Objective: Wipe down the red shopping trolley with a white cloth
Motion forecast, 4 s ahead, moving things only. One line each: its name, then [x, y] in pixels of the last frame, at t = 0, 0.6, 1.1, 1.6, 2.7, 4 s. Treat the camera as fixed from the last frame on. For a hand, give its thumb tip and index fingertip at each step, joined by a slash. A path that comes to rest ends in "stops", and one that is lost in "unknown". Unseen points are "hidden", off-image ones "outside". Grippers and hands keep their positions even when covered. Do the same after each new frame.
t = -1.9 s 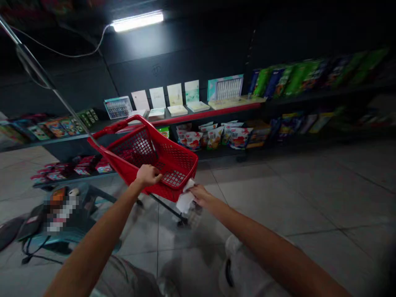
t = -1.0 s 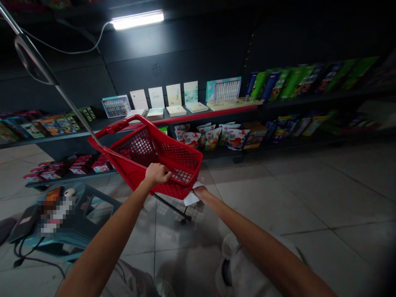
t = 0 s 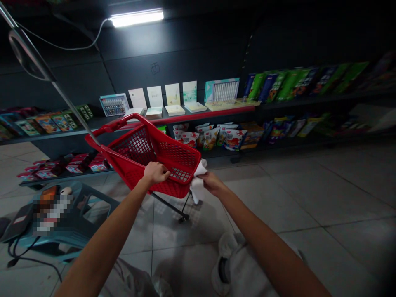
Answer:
red shopping trolley: [153, 161] [151, 167] [147, 169] [146, 169] hidden [169, 178]
white cloth: [183, 180] [187, 163] [187, 168] [179, 171] [188, 159] [189, 183]
left hand: [168, 171]/[164, 175] [157, 179]/[153, 185] [142, 173]/[124, 159] [135, 176]/[117, 161] unknown

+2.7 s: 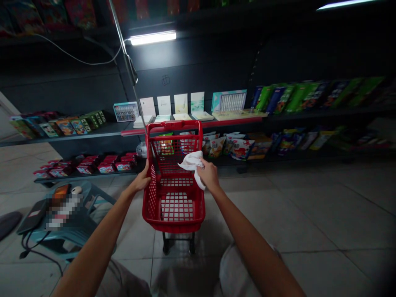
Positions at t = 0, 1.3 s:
white cloth: [194, 166] [194, 189]
right hand: [199, 166]/[200, 158] [201, 190]/[198, 180]

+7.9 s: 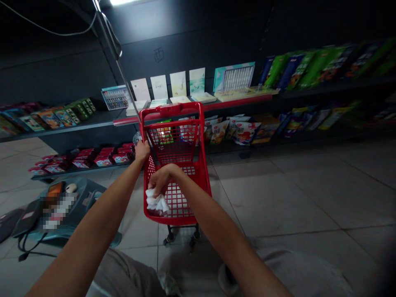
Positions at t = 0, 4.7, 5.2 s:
white cloth: [157, 202] [154, 177] [149, 165]
right hand: [157, 202]/[155, 199] [152, 174]/[151, 170] [150, 162]/[149, 158]

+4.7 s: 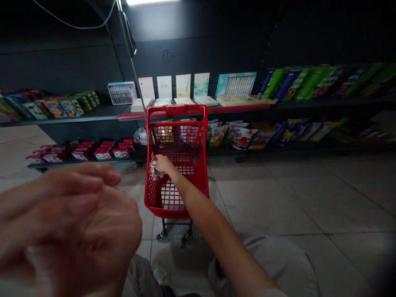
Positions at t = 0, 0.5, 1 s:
white cloth: [155, 171] [152, 159] [156, 176]
right hand: [154, 168]/[153, 163] [153, 155]/[152, 152] [155, 173]/[154, 172]

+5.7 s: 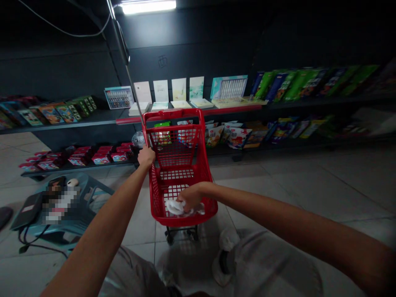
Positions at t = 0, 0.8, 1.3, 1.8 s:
red shopping trolley: [179, 171] [166, 177] [166, 176] [176, 169]
left hand: [151, 149]/[148, 150] [147, 148]/[147, 150] [137, 154]/[136, 149] [151, 183]/[152, 182]

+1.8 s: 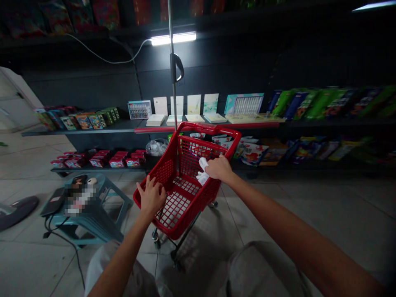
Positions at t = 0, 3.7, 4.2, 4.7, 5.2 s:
red shopping trolley: [186, 177] [194, 165] [195, 164] [198, 164] [198, 161]
white cloth: [203, 172] [190, 171] [199, 157] [230, 160] [205, 174]
left hand: [161, 188]/[162, 187] [171, 175]/[168, 186] [166, 171]/[165, 179] [173, 174]/[169, 184] [180, 175]/[174, 184]
right hand: [206, 166]/[209, 167] [197, 174]/[196, 174] [207, 161]/[201, 155] [229, 166]/[231, 159] [201, 177]/[200, 175]

